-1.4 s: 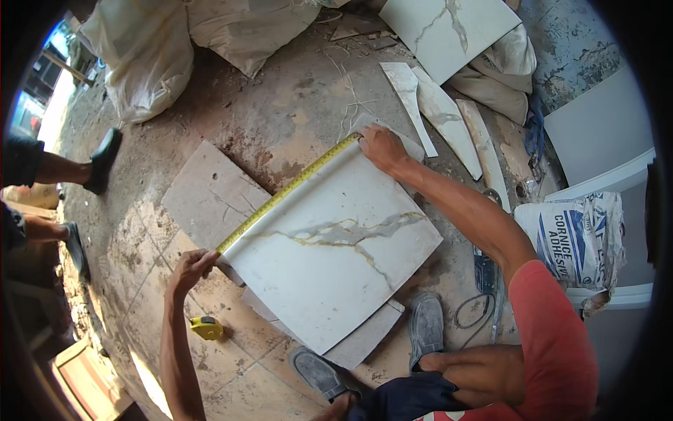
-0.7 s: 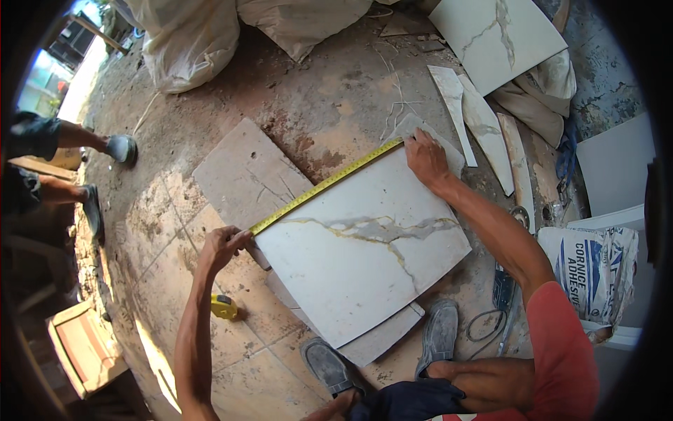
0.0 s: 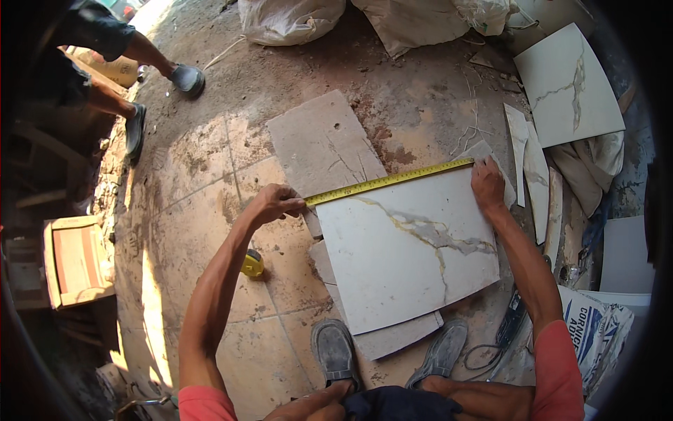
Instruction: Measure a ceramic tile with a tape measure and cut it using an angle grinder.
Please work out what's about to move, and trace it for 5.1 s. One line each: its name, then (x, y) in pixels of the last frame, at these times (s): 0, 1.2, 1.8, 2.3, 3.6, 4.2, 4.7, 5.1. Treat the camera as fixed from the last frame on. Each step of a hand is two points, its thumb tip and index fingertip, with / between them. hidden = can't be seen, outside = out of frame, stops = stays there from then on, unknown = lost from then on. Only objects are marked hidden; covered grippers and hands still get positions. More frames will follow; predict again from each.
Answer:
left hand: (302, 200)/(299, 205) (298, 209)/(292, 213) (306, 209)/(305, 206) (313, 202)/(313, 203) (315, 205)/(314, 202) stops
right hand: (477, 168)/(477, 164) (476, 167)/(479, 160) (463, 169)/(466, 162) (462, 170)/(464, 161) (458, 171)/(461, 165) (458, 172)/(461, 164) (460, 174)/(463, 166) (461, 177)/(465, 166)

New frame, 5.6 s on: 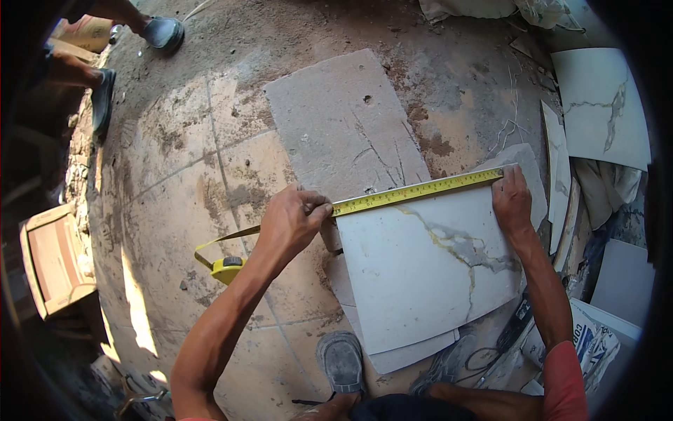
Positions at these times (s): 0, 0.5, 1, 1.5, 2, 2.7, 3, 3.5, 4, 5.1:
yellow tape measure: (389, 197) (397, 198) (398, 198) (155, 359) outside hidden (545, 395) outside (221, 258) (285, 133)
large white marble-pattern tile: (429, 267) (429, 267) (429, 267) (429, 267) (429, 267) (429, 267) (429, 267) (429, 267) (429, 267) (452, 256)
left hand: (328, 208)/(322, 203) (328, 207)/(323, 202) (311, 194)/(305, 192) (76, 334)/(68, 295) unknown
right hand: (500, 182)/(505, 171) (497, 179)/(503, 173) (490, 163)/(497, 156) (535, 199)/(527, 194) (516, 303)/(507, 275) unknown

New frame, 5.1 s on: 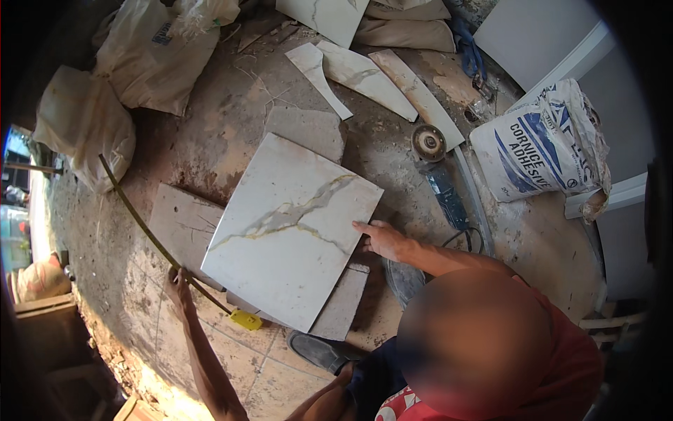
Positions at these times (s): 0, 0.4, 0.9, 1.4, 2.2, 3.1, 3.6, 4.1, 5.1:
yellow tape measure: (168, 257) (152, 226) stops
large white marble-pattern tile: (291, 228) (296, 226) (306, 225) (305, 254) (300, 241) (319, 230) stops
long dusty tile strip with brown ribbed back: (417, 97) (417, 97) (417, 97) (417, 97) (417, 97) (423, 90) (426, 84) (452, 102) (368, 160)
left hand: (180, 268)/(175, 263) (226, 219)/(213, 209) (217, 198)/(221, 220) (236, 227)/(234, 245) (237, 203)/(232, 216) (232, 243)/(224, 230) (265, 264)/(256, 243) (321, 159)/(313, 151) (277, 130)/(263, 129)
right hand: (356, 222)/(351, 224) (343, 227)/(336, 222) (358, 239)/(348, 221) (361, 254)/(351, 247) (361, 245)/(356, 237) (428, 135)/(443, 109) (435, 118)/(452, 89) (512, 168)/(466, 157) (429, 185)/(423, 181)

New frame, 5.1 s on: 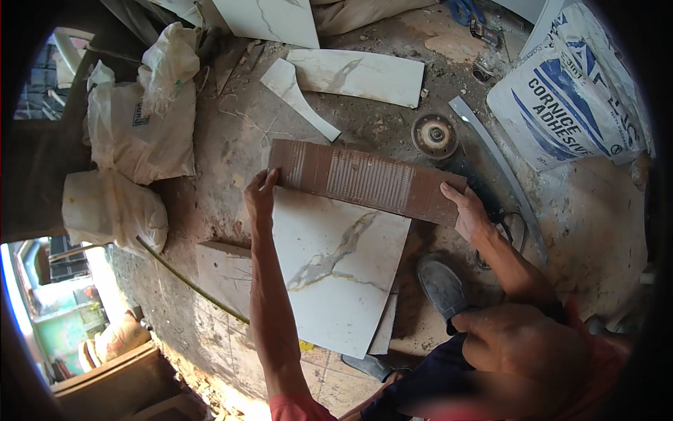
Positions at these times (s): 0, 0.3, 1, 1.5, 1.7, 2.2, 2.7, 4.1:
long dusty tile strip with brown ribbed back: (368, 181) (359, 174) (167, 65) (322, 176) (356, 179) (364, 172) (362, 181) (364, 182)
left hand: (275, 171)/(265, 170) (237, 174)/(245, 166) (145, 147)/(131, 139) (258, 181)/(268, 172) (312, 181)/(314, 174) (263, 156)/(263, 155) (267, 174)/(262, 171) (266, 177)/(264, 174)
right hand: (446, 186)/(440, 180) (471, 186)/(457, 177) (446, 6)/(351, 34) (450, 238)/(418, 213) (440, 228)/(428, 199) (438, 207)/(429, 186) (431, 209)/(423, 191) (428, 209)/(419, 194)

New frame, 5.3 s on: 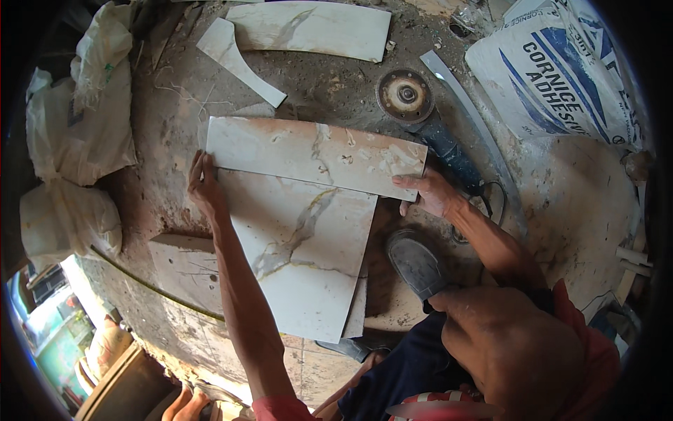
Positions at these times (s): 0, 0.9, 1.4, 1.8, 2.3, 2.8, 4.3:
large white marble-pattern tile: (297, 250) (297, 250) (297, 250) (297, 250) (297, 250) (297, 250) (271, 305)
long dusty tile strip with brown ribbed back: (317, 155) (317, 152) (318, 153) (317, 152) (316, 137) (419, 20) (409, 40)
left hand: (207, 157)/(205, 151) (210, 156)/(207, 151) (210, 156)/(208, 151) (209, 156)/(207, 152) (193, 177)/(196, 173) (208, 208)/(216, 221) (159, 283)/(180, 271)
right hand: (399, 180)/(388, 167) (402, 181)/(395, 169) (402, 180)/(394, 168) (402, 180)/(394, 170) (426, 167)/(411, 140) (479, 74)/(471, 60) (373, 347)/(343, 319)

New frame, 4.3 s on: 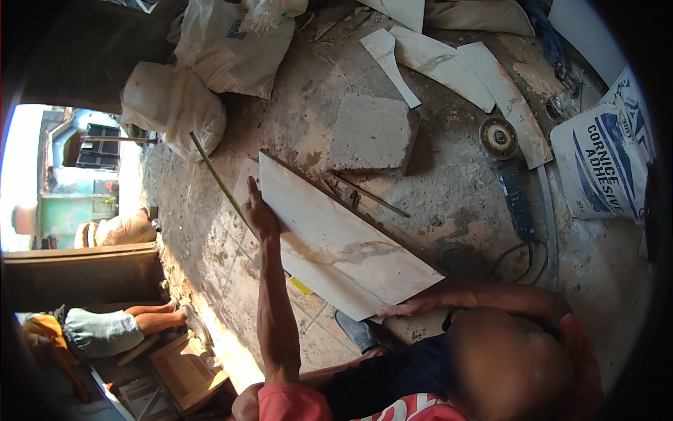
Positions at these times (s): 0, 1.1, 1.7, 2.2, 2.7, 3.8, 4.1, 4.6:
large white marble-pattern tile: (334, 242) (306, 230) (308, 235) (326, 238) (340, 254) (355, 253) stops
left hand: (250, 179)/(270, 184) (276, 152)/(284, 172) (275, 165)/(281, 184) (277, 165)/(280, 184) (285, 191)/(287, 209) (297, 204)/(300, 213) (298, 211)/(295, 213) (447, 207)/(443, 206)
right hand: (393, 324)/(379, 291) (308, 319)/(323, 323) (309, 313)/(316, 318) (340, 310)/(346, 318) (375, 292)/(369, 295) (397, 276)/(402, 297) (508, 196)/(523, 188) (499, 192)/(506, 185)

